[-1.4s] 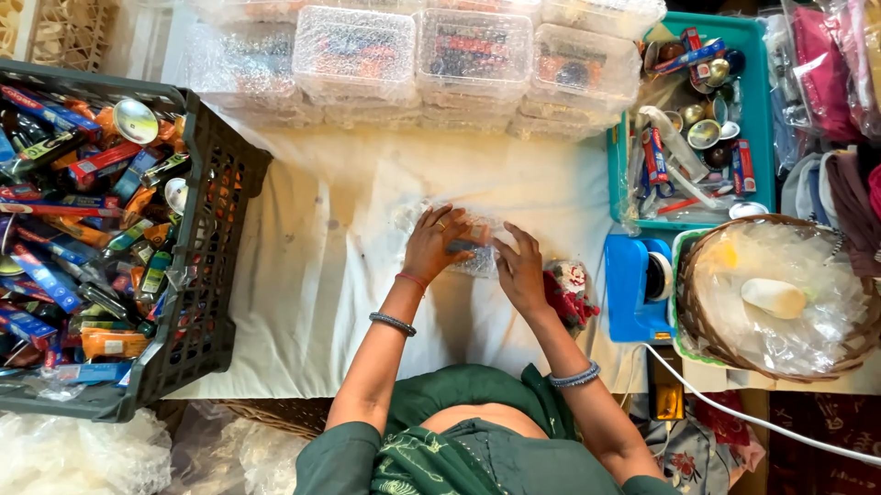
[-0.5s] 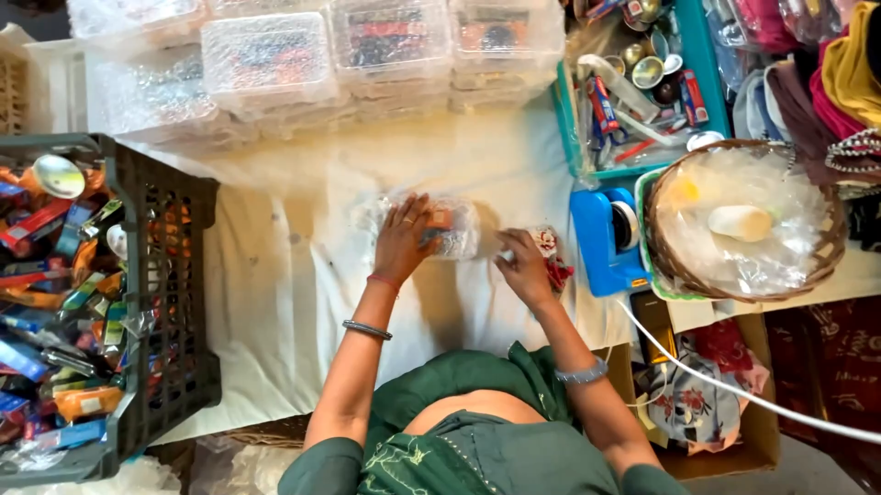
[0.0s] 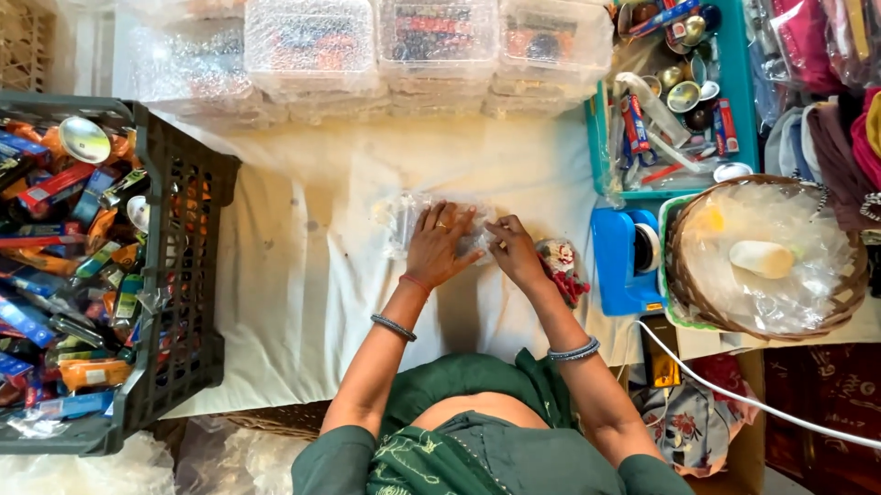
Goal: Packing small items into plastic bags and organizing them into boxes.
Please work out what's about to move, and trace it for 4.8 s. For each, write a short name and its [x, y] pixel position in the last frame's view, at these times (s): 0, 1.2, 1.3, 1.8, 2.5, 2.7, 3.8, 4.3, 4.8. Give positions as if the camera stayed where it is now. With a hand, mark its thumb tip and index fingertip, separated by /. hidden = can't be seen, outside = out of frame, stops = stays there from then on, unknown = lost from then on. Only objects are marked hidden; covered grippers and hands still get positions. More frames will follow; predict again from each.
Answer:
left hand: [483, 249]/[474, 207] [477, 254]/[474, 214] [477, 254]/[474, 215] [479, 252]/[478, 226] [474, 250]/[473, 226] [474, 249]/[473, 226] [479, 252]/[477, 229] stops
right hand: [491, 244]/[485, 223] [487, 244]/[479, 218] [487, 245]/[479, 216] [493, 247]/[492, 217] [653, 297]/[652, 290] [647, 291]/[645, 289] [650, 323]/[645, 329] [649, 330]/[650, 334] [518, 253]/[516, 261]

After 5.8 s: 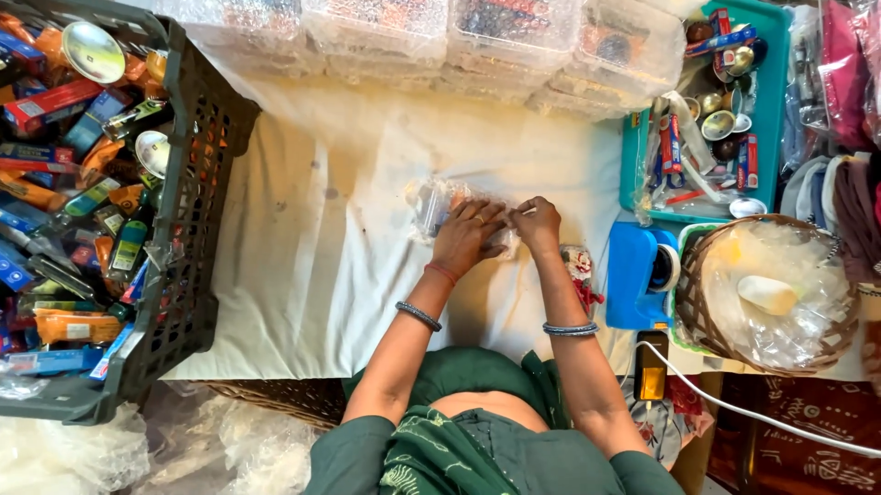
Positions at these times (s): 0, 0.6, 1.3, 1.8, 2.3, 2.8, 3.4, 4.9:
left hand: [502, 249]/[503, 220] [504, 247]/[503, 222] [504, 246]/[503, 222] [504, 248]/[501, 225] [500, 249]/[501, 210] stops
right hand: [512, 210]/[522, 211] [517, 223]/[524, 221] [512, 222]/[531, 224] [528, 255]/[532, 244] [553, 273]/[555, 267] [673, 325]/[675, 320] [658, 312]/[660, 312] [655, 338]/[655, 339]

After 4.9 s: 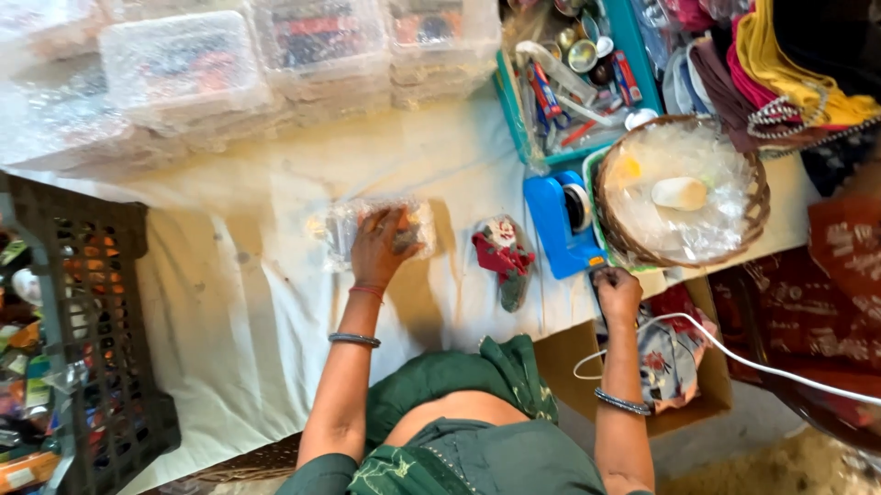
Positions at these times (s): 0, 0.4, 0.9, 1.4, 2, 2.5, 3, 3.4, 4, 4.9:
right hand: [599, 271]/[601, 272] [593, 269]/[594, 268] [449, 243]/[454, 238] [422, 237]/[424, 232] [424, 232]/[423, 228] [429, 242]/[429, 240] [430, 238]/[426, 232] [428, 235]/[426, 229] [420, 227]/[416, 223] [419, 222]/[426, 201]

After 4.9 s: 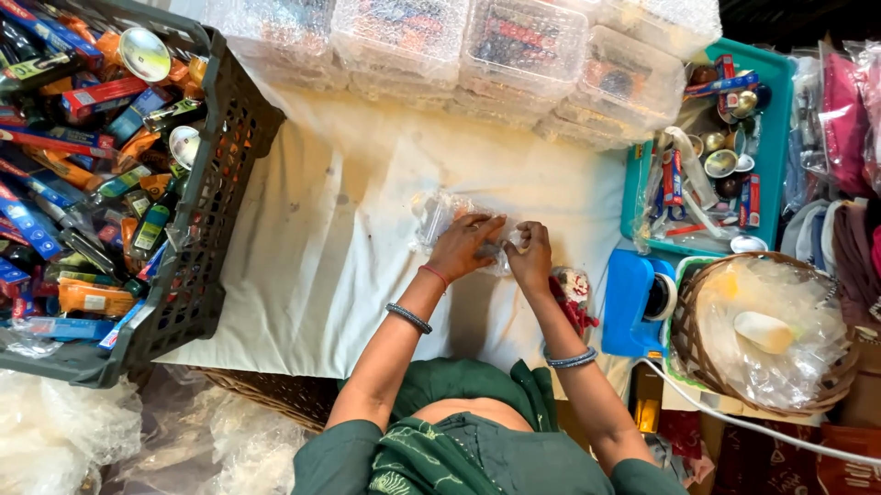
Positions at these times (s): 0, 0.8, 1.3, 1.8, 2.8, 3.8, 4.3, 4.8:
left hand: [491, 261]/[503, 217] [452, 237]/[446, 202] [437, 255]/[437, 240] [439, 244]/[440, 223] [412, 219]/[404, 179] [419, 209]/[434, 186] [439, 218]/[444, 212] [399, 227]/[394, 202]
right hand: [504, 243]/[520, 228] [476, 268]/[490, 219] [477, 268]/[488, 222] [476, 271]/[487, 224] [444, 265]/[458, 213] [443, 256]/[455, 212] [443, 258]/[459, 206] [442, 256]/[452, 208]

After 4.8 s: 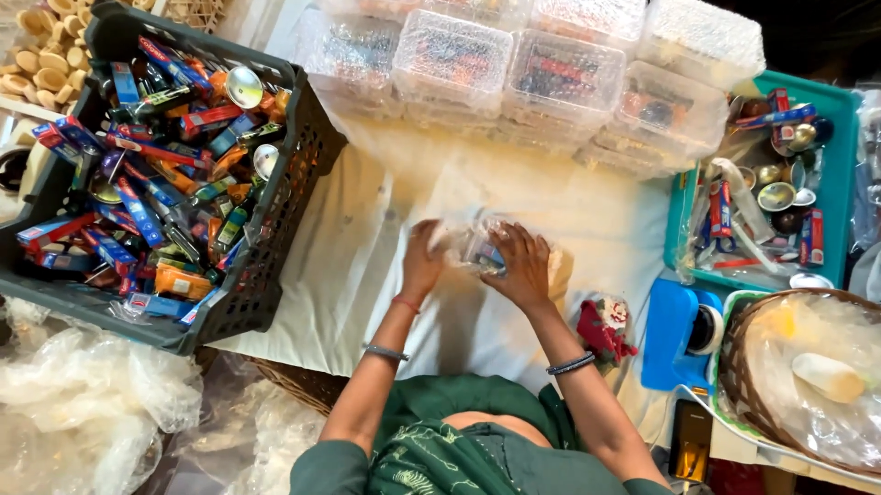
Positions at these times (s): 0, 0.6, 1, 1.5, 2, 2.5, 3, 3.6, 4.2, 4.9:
left hand: [441, 246]/[438, 222] [449, 250]/[449, 248] [440, 231]/[440, 226] [446, 260]/[451, 259] [442, 227]/[444, 233] [436, 261]/[429, 236] [467, 242]/[469, 243] [469, 265]/[475, 235] [475, 246]/[488, 225] [477, 245]/[487, 222]

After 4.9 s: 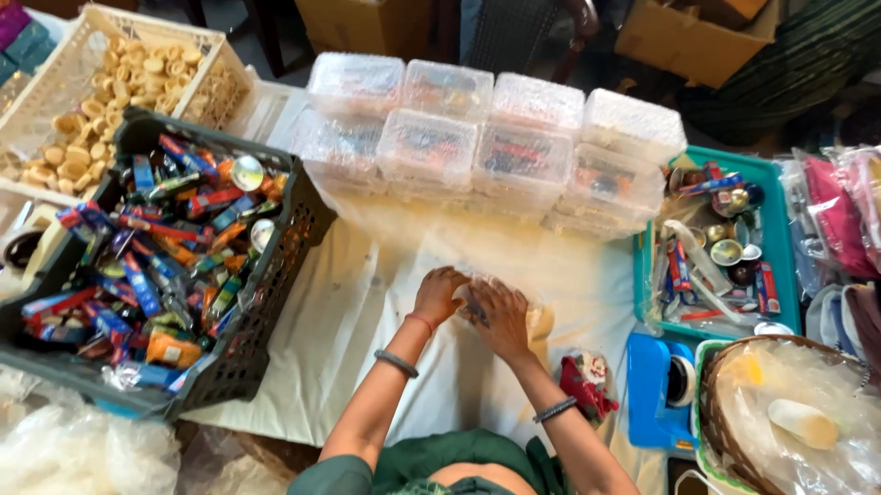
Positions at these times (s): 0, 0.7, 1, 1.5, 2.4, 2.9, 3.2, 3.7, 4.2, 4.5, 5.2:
left hand: [461, 301]/[469, 280] [463, 299]/[441, 248] [467, 305]/[443, 264] [470, 306]/[462, 288] [462, 309]/[467, 298] [458, 313]/[462, 291] [462, 313]/[468, 289] [460, 313]/[470, 292] [461, 310]/[471, 295] [457, 308]/[467, 295] [449, 300]/[462, 290]
right hand: [470, 316]/[472, 284] [469, 309]/[472, 281] [467, 309]/[473, 282] [470, 311]/[475, 284] [471, 311]/[476, 286] [469, 313]/[469, 291] [472, 310]/[476, 289] [473, 311]/[476, 293] [530, 329]/[538, 314] [549, 381]/[556, 370] [688, 438]/[687, 432]

